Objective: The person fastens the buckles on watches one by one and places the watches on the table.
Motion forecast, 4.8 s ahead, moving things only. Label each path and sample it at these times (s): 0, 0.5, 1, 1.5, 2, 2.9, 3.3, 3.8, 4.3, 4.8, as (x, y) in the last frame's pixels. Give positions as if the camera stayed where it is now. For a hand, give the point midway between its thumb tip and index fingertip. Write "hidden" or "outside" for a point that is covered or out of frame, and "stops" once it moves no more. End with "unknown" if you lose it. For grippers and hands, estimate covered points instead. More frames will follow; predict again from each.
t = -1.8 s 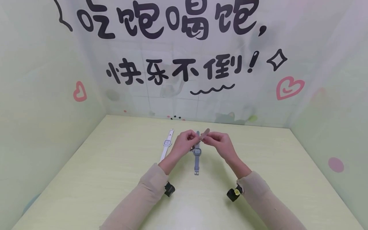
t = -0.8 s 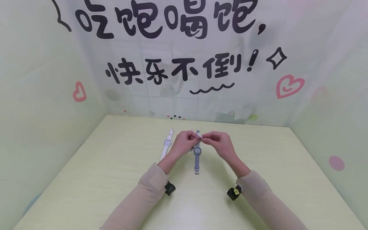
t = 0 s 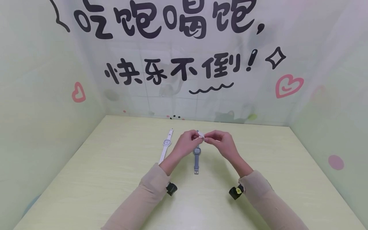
right hand: (199, 137) (200, 135) (200, 132) (197, 129) (199, 129) (200, 132) (200, 134) (198, 136) stops

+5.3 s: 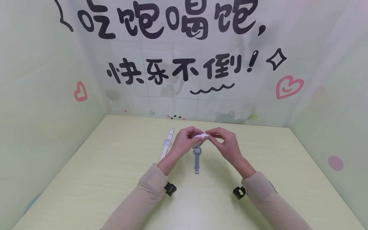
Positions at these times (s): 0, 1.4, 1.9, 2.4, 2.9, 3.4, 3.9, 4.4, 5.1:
left hand: (198, 136) (194, 136) (192, 137) (192, 138) (192, 138) (189, 137) (190, 136) (191, 137) (193, 140)
right hand: (201, 136) (199, 136) (195, 138) (194, 140) (195, 140) (196, 140) (197, 138) (200, 134) (202, 133)

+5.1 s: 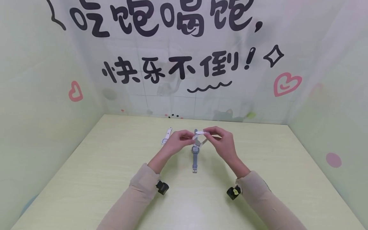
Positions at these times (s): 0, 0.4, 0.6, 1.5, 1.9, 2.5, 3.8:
left hand: (190, 139) (191, 138) (191, 137) (191, 136) (193, 136) (195, 136) (191, 131)

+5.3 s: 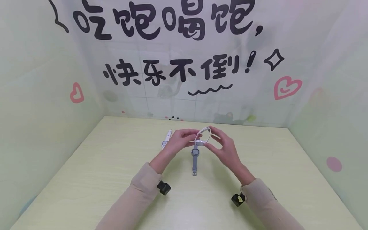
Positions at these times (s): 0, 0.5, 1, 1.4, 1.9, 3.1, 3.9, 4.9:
cream-white wristwatch: (202, 139) (204, 137) (204, 137) (205, 137) (207, 137) (211, 136) (212, 136) (211, 139)
left hand: (194, 134) (194, 136) (194, 136) (195, 135) (196, 134) (201, 132) (203, 133) (203, 136)
right hand: (201, 135) (203, 134) (204, 134) (205, 135) (206, 134) (210, 133) (211, 134) (210, 137)

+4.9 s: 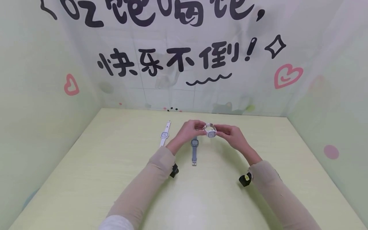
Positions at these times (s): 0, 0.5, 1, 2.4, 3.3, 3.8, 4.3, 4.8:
cream-white wristwatch: (210, 132) (212, 135) (212, 141) (213, 145) stops
left hand: (202, 128) (203, 133) (204, 138) (201, 141) (194, 139) (191, 146) (189, 150) (190, 153)
right hand: (209, 129) (210, 133) (210, 138) (211, 141) (206, 135) (199, 132) (195, 130) (192, 133)

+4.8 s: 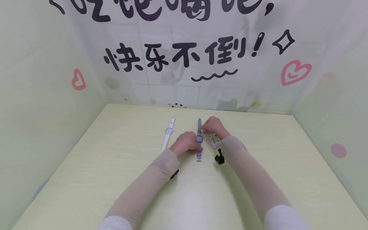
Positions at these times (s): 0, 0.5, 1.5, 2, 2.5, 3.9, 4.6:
blue-gray wristwatch: (200, 139) (199, 139) (199, 134) (200, 131) (200, 128) (203, 126) (205, 125)
left hand: (194, 149) (193, 151) (188, 150) (186, 146) (189, 140) (184, 122) (180, 117)
right hand: (197, 130) (195, 131) (198, 122) (198, 119) (199, 117) (202, 115) (205, 114)

